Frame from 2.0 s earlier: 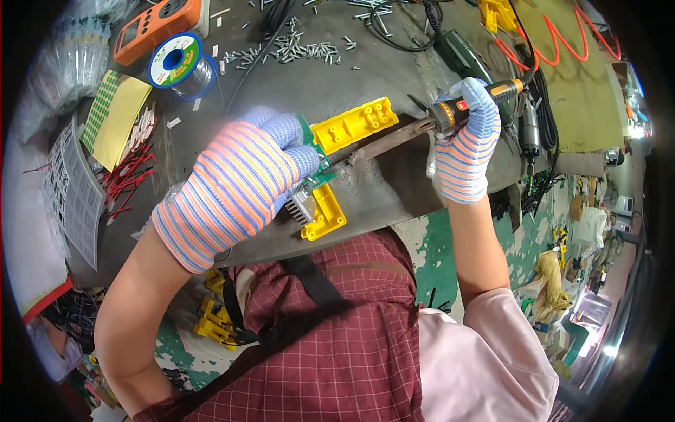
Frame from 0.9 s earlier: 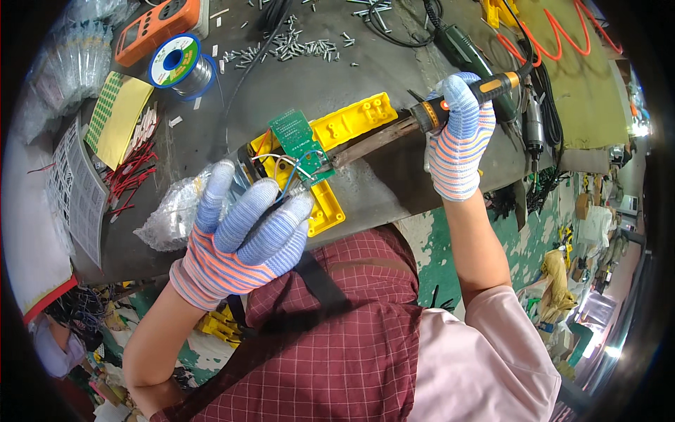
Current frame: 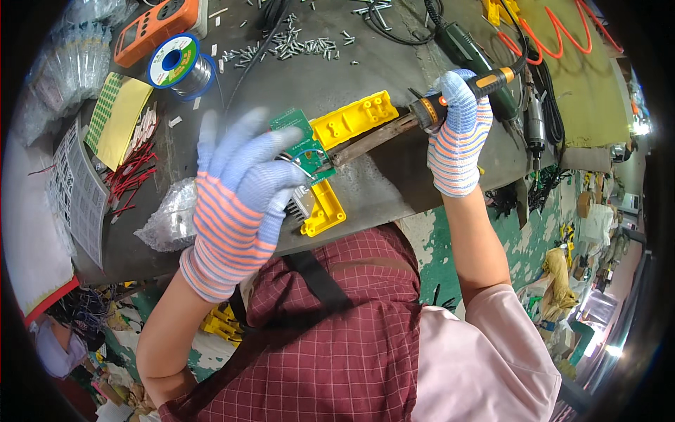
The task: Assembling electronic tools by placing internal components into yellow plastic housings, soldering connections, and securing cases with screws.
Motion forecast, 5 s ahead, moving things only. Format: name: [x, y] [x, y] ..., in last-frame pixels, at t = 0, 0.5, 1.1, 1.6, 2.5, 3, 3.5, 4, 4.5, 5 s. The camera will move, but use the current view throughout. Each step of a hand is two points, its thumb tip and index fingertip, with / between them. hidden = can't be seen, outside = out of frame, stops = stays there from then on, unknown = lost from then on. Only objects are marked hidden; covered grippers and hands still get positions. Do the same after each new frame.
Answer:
black and orange soldering iron: [428, 111] [442, 112] [431, 100] [429, 98] [423, 90] [477, 86] outside outside outside outside
yellow tool housing with circuit board and wrapped blade: [314, 143] [321, 142] [322, 141] [323, 141] [322, 139] [325, 140] [334, 138] [343, 137] [306, 148] [313, 142]
left hand: [288, 185]/[290, 177] [296, 166]/[300, 150] unknown
right hand: [448, 73]/[445, 81] [461, 80]/[458, 83] [448, 66]/[445, 73] [447, 63]/[439, 68] [438, 51]/[429, 61] [498, 68]/[485, 60] outside outside [341, 211]/[315, 179] [308, 233]/[287, 196]

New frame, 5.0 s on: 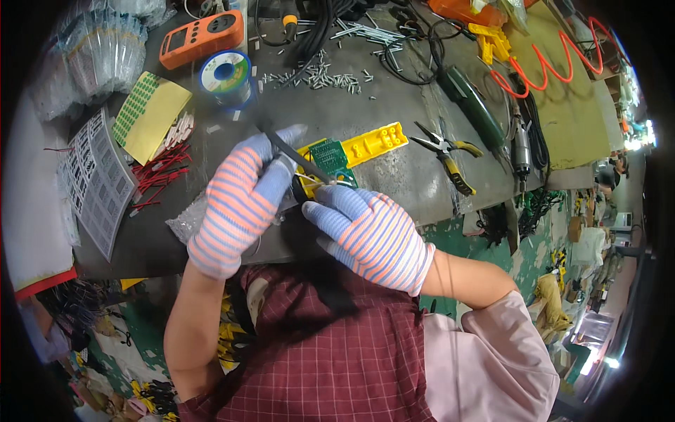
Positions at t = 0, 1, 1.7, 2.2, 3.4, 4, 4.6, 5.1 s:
yellow tool housing with circuit board and wrapped blade: [337, 160] [335, 166] [337, 170] [339, 162] [341, 166] [343, 175] [334, 175] [327, 182]
left hand: [287, 163]/[295, 136] [300, 147]/[304, 130] [314, 150]/[303, 141] [310, 154]/[307, 135] [380, 225]/[355, 202] [368, 225]/[346, 209] [293, 194]/[288, 177] [286, 220]/[300, 181]
right hand: [329, 238]/[314, 205] [341, 244]/[328, 203] [348, 249]/[338, 208] [336, 252]/[326, 214] [242, 207]/[255, 164] [248, 202]/[247, 181] [279, 286]/[271, 255] [351, 200]/[339, 174]

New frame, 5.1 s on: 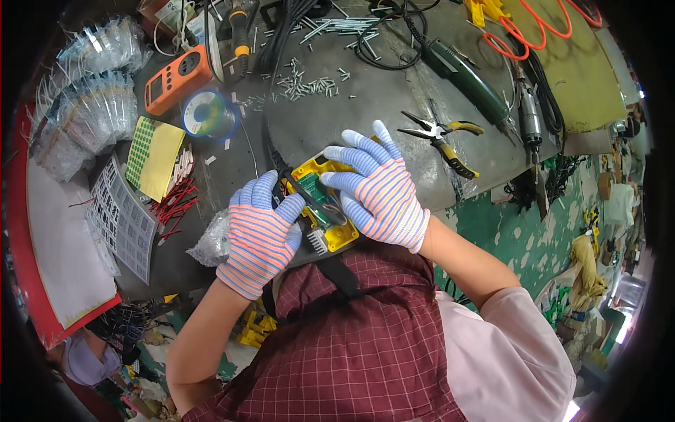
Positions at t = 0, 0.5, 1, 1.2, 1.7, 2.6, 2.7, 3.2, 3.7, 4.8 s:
yellow tool housing with circuit board and wrapped blade: [322, 188] [323, 190] [328, 198] [327, 202] [325, 189] [327, 175] [326, 174] [335, 166] [349, 177] [349, 177]
bundled black power cord: [290, 15] [290, 15] outside outside [358, 6] [366, 2] stops
dark green electric screwdriver: [467, 82] [467, 82] [467, 82] [467, 82] [467, 82] [467, 82] [467, 82] [467, 82] [460, 75] [537, 152]
left hand: [291, 228]/[296, 192] [292, 228]/[297, 196] [297, 236]/[303, 206] [295, 239]/[301, 210] [288, 227]/[297, 200] [310, 222]/[347, 187] [309, 224]/[348, 187] [318, 224]/[328, 183] [314, 223]/[313, 190] [251, 109]/[240, 109]
right hand: [345, 203]/[330, 180] [282, 104]/[291, 88] [262, 42]/[279, 18] [283, 23]/[290, 11] [353, 4]/outside [356, 163]/[340, 135] [355, 162]/[340, 132] [388, 142]/[366, 123] [466, 95]/[474, 61] [531, 175]/[495, 86]

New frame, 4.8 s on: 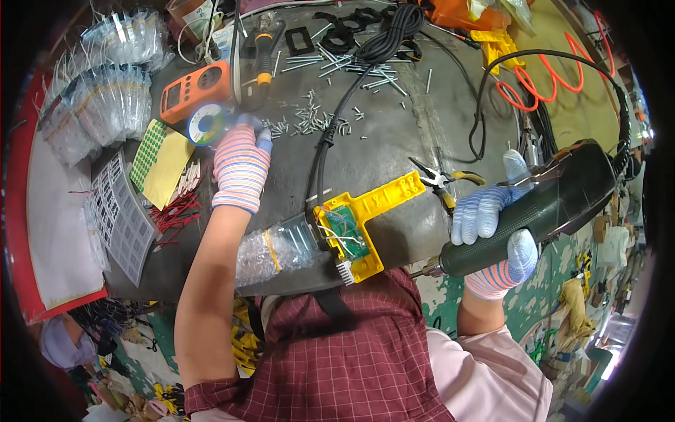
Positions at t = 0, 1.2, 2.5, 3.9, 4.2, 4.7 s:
dark green electric screwdriver: [533, 213] [524, 241] [476, 263] [439, 261] [426, 289] [395, 298]
left hand: [264, 133]/[252, 131] [303, 232]/[316, 216] [318, 246]/[335, 238] [321, 255]/[340, 238] stops
right hand: [524, 236]/[502, 146] [573, 267]/[558, 124] [530, 295]/[524, 167] [445, 270]/[444, 176] [395, 310]/[397, 268] [374, 277]/[376, 248]

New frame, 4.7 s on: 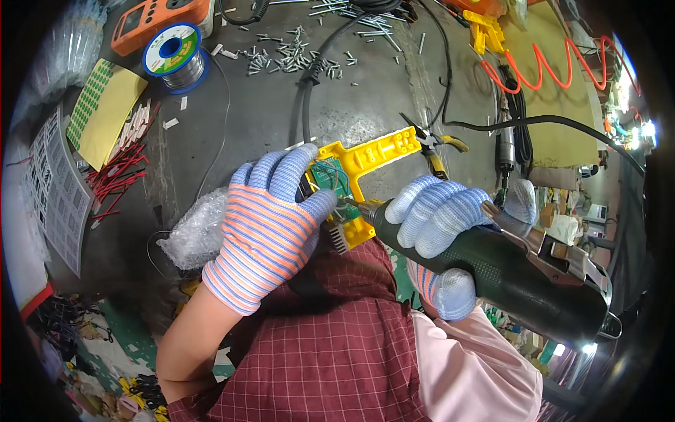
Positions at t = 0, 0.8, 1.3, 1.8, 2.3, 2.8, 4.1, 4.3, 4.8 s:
dark green electric screwdriver: [490, 266] [496, 259] [496, 257] [516, 237] [523, 239] [510, 235] [501, 243] [546, 211] [483, 88]
left hand: [303, 220]/[329, 194] [302, 220]/[327, 194] [303, 219]/[327, 193] [312, 212]/[332, 182] [317, 211]/[326, 192] [299, 221]/[325, 191] [310, 215]/[324, 189] [312, 212]/[326, 184] [331, 175]/[316, 163]
right hand: [431, 242]/[404, 207] [484, 299]/[467, 235] [514, 319]/[525, 233] [525, 318]/[568, 187] [543, 265]/[565, 135] [515, 276]/[514, 194] [382, 181]/[370, 189] [536, 194]/[499, 180] [461, 95]/[483, 78]

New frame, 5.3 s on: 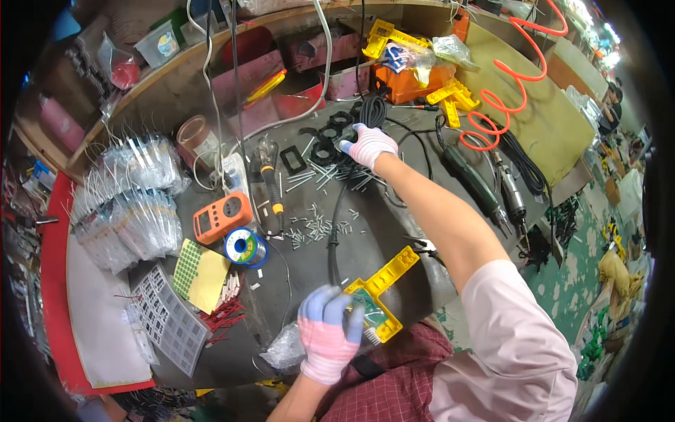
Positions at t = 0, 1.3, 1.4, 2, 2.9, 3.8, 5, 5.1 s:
yellow tool housing with circuit board and wrapped blade: [373, 295] [372, 307] [376, 327] [363, 304] [330, 320] stops
bundled black power cord: [369, 118] [513, 105] [522, 99] [317, 131] [312, 145] [253, 214] stops
left hand: [361, 310]/[345, 301] [336, 342]/[326, 314] [336, 349]/[329, 320] [357, 336]/[332, 306] [327, 354]/[303, 328] [191, 355]/[212, 373] [202, 349]/[189, 344] [203, 347]/[190, 344]
right hand: [347, 144]/[360, 130] [522, 30]/[514, 31] [509, 15]/[499, 12] [227, 184]/[227, 179] [227, 192]/[230, 182] [188, 255]/[202, 233] [200, 358]/[182, 343] [199, 355]/[184, 343]

